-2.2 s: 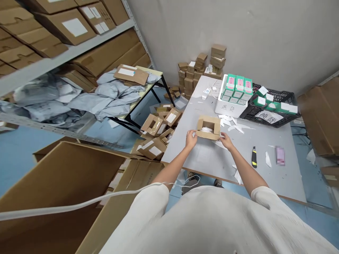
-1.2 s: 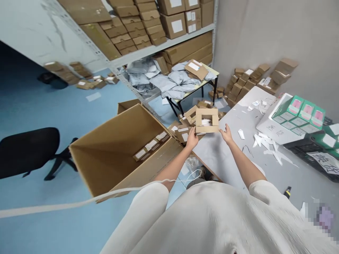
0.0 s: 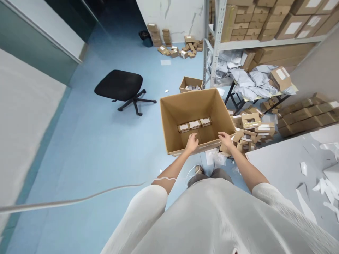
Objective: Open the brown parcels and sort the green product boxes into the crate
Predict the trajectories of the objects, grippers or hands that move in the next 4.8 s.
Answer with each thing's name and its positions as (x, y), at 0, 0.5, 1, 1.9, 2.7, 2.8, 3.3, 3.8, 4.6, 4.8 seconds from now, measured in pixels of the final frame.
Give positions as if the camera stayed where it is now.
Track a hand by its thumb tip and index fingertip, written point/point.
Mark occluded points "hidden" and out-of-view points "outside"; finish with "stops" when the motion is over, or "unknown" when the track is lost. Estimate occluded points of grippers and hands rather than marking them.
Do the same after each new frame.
left hand: (197, 141)/(198, 134) (189, 140)/(189, 135) (189, 141)/(190, 138) (188, 142)/(188, 139) (189, 142)/(189, 139) (189, 142)/(189, 139) (189, 142)/(190, 139) (189, 142)/(189, 139) (187, 134)/(187, 131) (189, 131)/(187, 124)
right hand: (218, 135)/(217, 134) (209, 131)/(208, 131) (206, 132)/(205, 131) (197, 134)/(197, 133) (196, 135)/(195, 126) (196, 134)/(195, 125) (196, 131)/(196, 124) (195, 133)/(196, 125) (195, 132)/(193, 127) (197, 129)/(194, 125)

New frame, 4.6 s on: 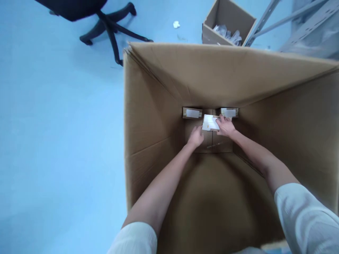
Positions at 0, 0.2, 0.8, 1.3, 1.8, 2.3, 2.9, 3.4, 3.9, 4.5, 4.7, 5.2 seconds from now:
brown parcel with white label: (215, 123) (220, 127) (284, 181) outside outside outside outside stops
left hand: (202, 135)/(204, 127) (208, 133)/(210, 118) (237, 151)/(259, 131) (277, 195)/(306, 191) (265, 206)/(281, 206) (262, 197)/(275, 194) (234, 157)/(246, 145) (215, 144)/(219, 131) (213, 141)/(214, 132) (211, 141)/(212, 133) (214, 141)/(215, 133) (219, 147)/(221, 140)
right hand: (217, 132)/(217, 121) (223, 133)/(222, 121) (259, 160)/(263, 146) (284, 205)/(301, 200) (278, 208)/(287, 209) (283, 204)/(287, 202) (262, 160)/(265, 153) (241, 136)/(243, 127) (230, 128)/(230, 121) (228, 128)/(227, 122) (228, 124)/(228, 119) (236, 121)/(240, 109)

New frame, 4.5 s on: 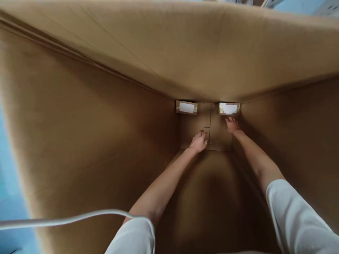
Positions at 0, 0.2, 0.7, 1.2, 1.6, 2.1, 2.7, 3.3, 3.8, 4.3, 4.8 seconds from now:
brown parcel with white label: (229, 109) (229, 109) (229, 109) (254, 113) (255, 116) (228, 122) (232, 139) outside outside outside outside
left hand: (206, 141)/(207, 133) (209, 141)/(210, 133) (213, 149)/(216, 140) (214, 150)/(216, 142) (213, 150)/(215, 141) (206, 145)/(208, 138) (209, 142)/(211, 117) (255, 173)/(296, 151) (265, 206)/(299, 197) (265, 207)/(283, 202) (264, 199)/(280, 192)
right hand: (226, 127)/(225, 121) (225, 124)/(226, 118) (235, 120)/(239, 108) (235, 118)/(244, 105) (239, 119)/(242, 109) (220, 130)/(221, 114) (219, 138)/(219, 114) (262, 178)/(295, 148) (271, 211)/(295, 198) (270, 213)/(289, 204) (275, 203)/(292, 194)

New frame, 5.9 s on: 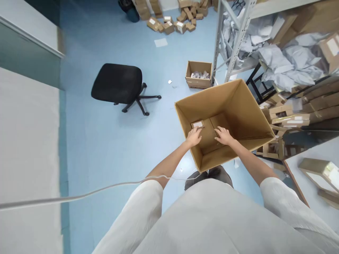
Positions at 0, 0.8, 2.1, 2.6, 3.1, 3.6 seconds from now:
brown parcel with white label: (198, 125) (198, 125) (201, 132) (203, 134) (218, 137) (219, 141)
left hand: (200, 137)/(202, 130) (203, 132)/(205, 128) (204, 141)/(205, 138) (204, 141)/(205, 139) (213, 143)/(214, 142) (212, 149)/(212, 138)
right hand: (215, 138)/(214, 130) (207, 142)/(207, 136) (209, 141)/(209, 134) (213, 141)/(213, 135) (226, 146)/(224, 140) (230, 148)/(229, 141)

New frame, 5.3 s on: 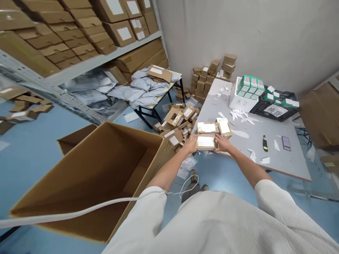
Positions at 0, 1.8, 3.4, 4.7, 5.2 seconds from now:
brown parcel with white label: (207, 128) (214, 118) (221, 122) (217, 118) (216, 119)
brown parcel with white label: (206, 142) (205, 121) (204, 117) stops
right hand: (216, 149)/(215, 142) (212, 126)/(214, 122) (219, 133)/(221, 126) (217, 129)/(216, 120) (211, 130)/(210, 125)

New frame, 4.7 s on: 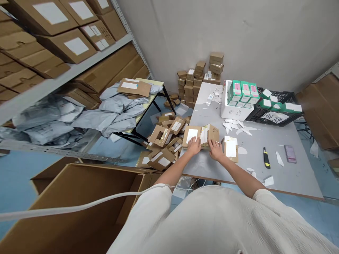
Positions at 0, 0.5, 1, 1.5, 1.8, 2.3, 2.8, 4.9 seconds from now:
brown parcel with white label: (230, 148) (230, 148) (228, 149) (248, 151) (252, 150) (251, 149) (257, 150) (267, 148)
left hand: (200, 146)/(201, 138) (194, 150)/(199, 140) (212, 149)/(217, 143) (230, 157)/(233, 150) (233, 156)/(235, 148) (236, 147)/(236, 139) (235, 147)/(232, 143) (240, 146)/(239, 145)
right hand: (210, 151)/(208, 139) (204, 153)/(203, 145) (222, 154)/(224, 144) (246, 155)/(246, 147) (247, 156)/(247, 153) (248, 156)/(247, 157) (253, 154)/(254, 148) (259, 149)/(260, 147)

